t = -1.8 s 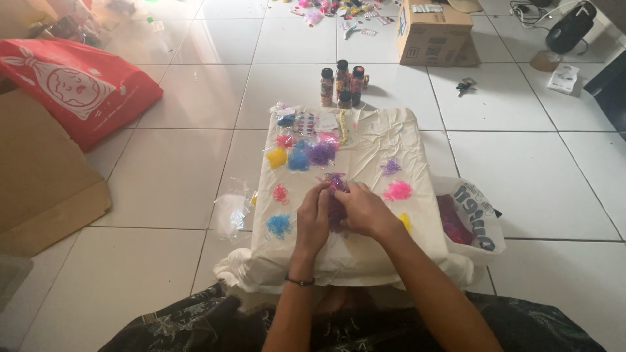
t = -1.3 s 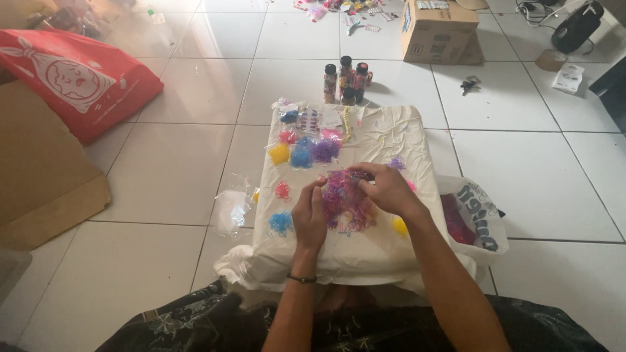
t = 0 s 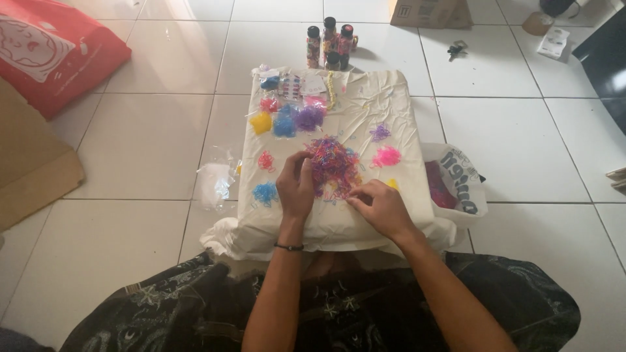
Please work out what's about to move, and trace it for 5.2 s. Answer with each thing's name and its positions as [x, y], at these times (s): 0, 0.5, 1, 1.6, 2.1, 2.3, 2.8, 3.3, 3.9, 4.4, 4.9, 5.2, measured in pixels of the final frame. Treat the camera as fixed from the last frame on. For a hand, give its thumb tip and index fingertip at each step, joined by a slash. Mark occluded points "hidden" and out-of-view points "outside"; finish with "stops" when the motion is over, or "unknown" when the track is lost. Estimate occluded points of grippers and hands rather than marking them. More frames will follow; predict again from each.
small red rubber band: hidden [341, 193] [352, 174] [356, 176] [354, 172] [357, 174] [338, 166] [265, 160] hidden hidden hidden hidden
left hand: [307, 160]/[309, 152] [311, 162]/[311, 154] [346, 171]/[346, 166] [351, 176]/[350, 172] [352, 174]/[347, 163] [359, 180]/[355, 171] [335, 165]/[336, 164] [265, 160]/[260, 159] [337, 181]/[331, 177] [337, 192]/[336, 186] [341, 190]/[337, 189] [336, 187]/[335, 186]
right hand: [350, 201]/[348, 194] [344, 194]/[345, 193] [360, 176]/[356, 181] [366, 172]/[358, 177] [362, 172]/[356, 175] [360, 174]/[353, 177] [367, 175]/[355, 174] [371, 172]/[360, 172] [358, 187]/[359, 183] stops

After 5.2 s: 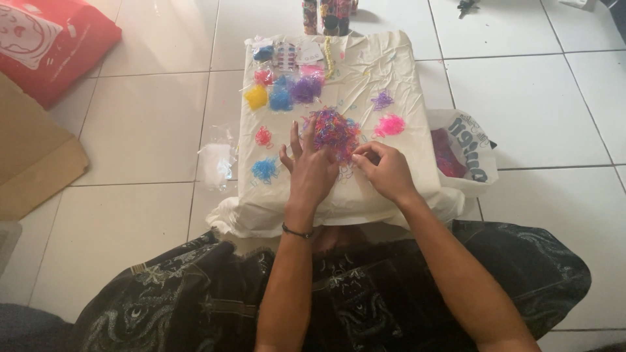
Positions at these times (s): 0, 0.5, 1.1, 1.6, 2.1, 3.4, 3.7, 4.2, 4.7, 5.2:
small red rubber band: hidden [347, 153] [348, 153] [353, 147] [353, 149] [306, 130] [249, 140] [272, 151] [270, 150] [266, 141]
left hand: [335, 162]/[334, 161] [347, 153]/[346, 152] [345, 151]/[341, 150] [350, 146]/[347, 143] [354, 153]/[350, 151] [312, 130]/[314, 133] [248, 137]/[248, 141] [249, 137]/[246, 136] [274, 152]/[268, 154] [268, 146]/[266, 145]
right hand: [356, 159]/[356, 155] [351, 155]/[348, 155] [358, 152]/[353, 156] [363, 142]/[357, 147] [364, 143]/[358, 148] [375, 144]/[348, 141] [379, 140]/[355, 138] [378, 140]/[356, 140] stops

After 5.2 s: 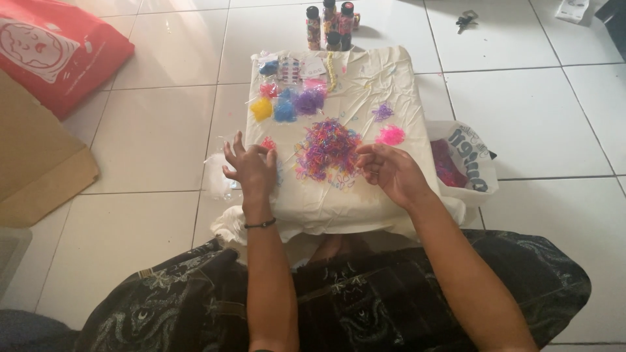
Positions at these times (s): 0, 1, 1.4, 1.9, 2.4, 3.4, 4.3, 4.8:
left hand: [272, 154]/[270, 152] [256, 142]/[247, 138] [254, 143]/[247, 139] [261, 83]/[259, 74] [249, 112]/[255, 117] [370, 242]/[364, 246] [349, 248]/[331, 260] [347, 256]/[339, 263]
right hand: [379, 147]/[362, 148] [370, 156]/[377, 129] [361, 164]/[366, 175] [356, 145]/[364, 153] [302, 160]/[315, 110] [305, 163]/[317, 124] stops

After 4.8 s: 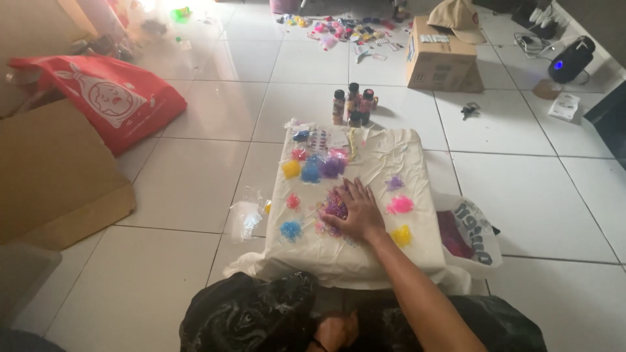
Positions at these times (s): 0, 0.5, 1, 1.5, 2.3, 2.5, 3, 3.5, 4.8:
pile of mixed-color rubber bands: [335, 208] [335, 208] [335, 208] [340, 208] [351, 216] [350, 215] [344, 213] [342, 212] [347, 212]
left hand: [355, 314]/[346, 321] [343, 316]/[342, 316] [345, 324]/[331, 327] [337, 241]/[340, 243] [346, 207]/[341, 197] [335, 201]/[335, 193] [323, 196]/[328, 186] [320, 196]/[324, 184] [327, 193]/[328, 185]
right hand: [322, 218]/[336, 187] [320, 216]/[332, 186] [324, 215]/[335, 188] [343, 198]/[347, 185] [359, 190]/[355, 187] [367, 196]/[367, 191] [350, 205]/[351, 199] [344, 204]/[346, 200] [345, 195]/[345, 192]

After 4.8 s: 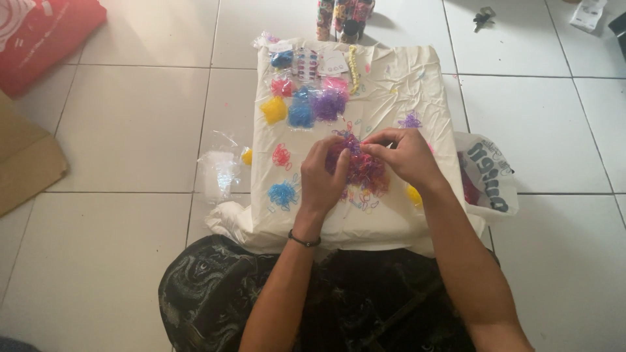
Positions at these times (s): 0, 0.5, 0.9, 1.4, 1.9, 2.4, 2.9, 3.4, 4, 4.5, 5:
pile of mixed-color rubber bands: [358, 167] [362, 170] [364, 172] [363, 170] [363, 168] [362, 168] [363, 167] [359, 181] stops
small red rubber band: [360, 148] [360, 150] [360, 152] [361, 150] [361, 149] [368, 147] [429, 144] [316, 142] [281, 145] [281, 144] hidden
left hand: [344, 151]/[344, 139] [355, 152]/[355, 146] [362, 156]/[360, 150] [357, 154]/[354, 147] [352, 152]/[352, 149] [354, 152]/[351, 147] [344, 149]/[344, 146] [353, 160]/[345, 148] [344, 155]/[336, 147] stops
right hand: [365, 151]/[363, 146] [366, 154]/[363, 151] [367, 154]/[362, 154] [370, 153]/[364, 153] [370, 153]/[365, 152] [380, 148]/[371, 147] [435, 146]/[433, 144] [320, 147]/[318, 144] [287, 143]/[283, 141] [291, 142]/[285, 137] [289, 143]/[275, 132]

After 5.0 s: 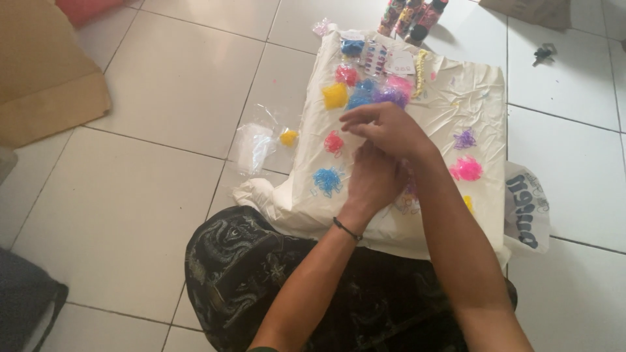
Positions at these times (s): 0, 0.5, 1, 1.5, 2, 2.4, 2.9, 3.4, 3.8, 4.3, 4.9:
pile of mixed-color rubber bands: [407, 190] [413, 172] [419, 172] [406, 167] [425, 178] [429, 180] stops
small pink rubber band: hidden hidden hidden hidden [417, 162] [424, 159] [424, 162] [428, 160] [425, 162] [438, 157] [485, 169]
left hand: [402, 162]/[396, 148] [384, 158]/[405, 146] [387, 157]/[405, 149] [384, 156]/[404, 146] [410, 155]/[416, 147] [429, 166]/[426, 157] [426, 164]/[425, 160] [418, 158]/[417, 153] [431, 167]/[427, 164] [421, 157]/[418, 153] [415, 157]/[412, 152]
right hand: [354, 133]/[341, 121] [434, 163]/[430, 154] [425, 196]/[425, 186] [403, 176]/[406, 165] [424, 166]/[421, 163] [427, 168]/[423, 165] [427, 167]/[424, 166] [437, 163]/[430, 162] [428, 167]/[424, 163] [447, 160]/[439, 157] [491, 174]/[487, 171]

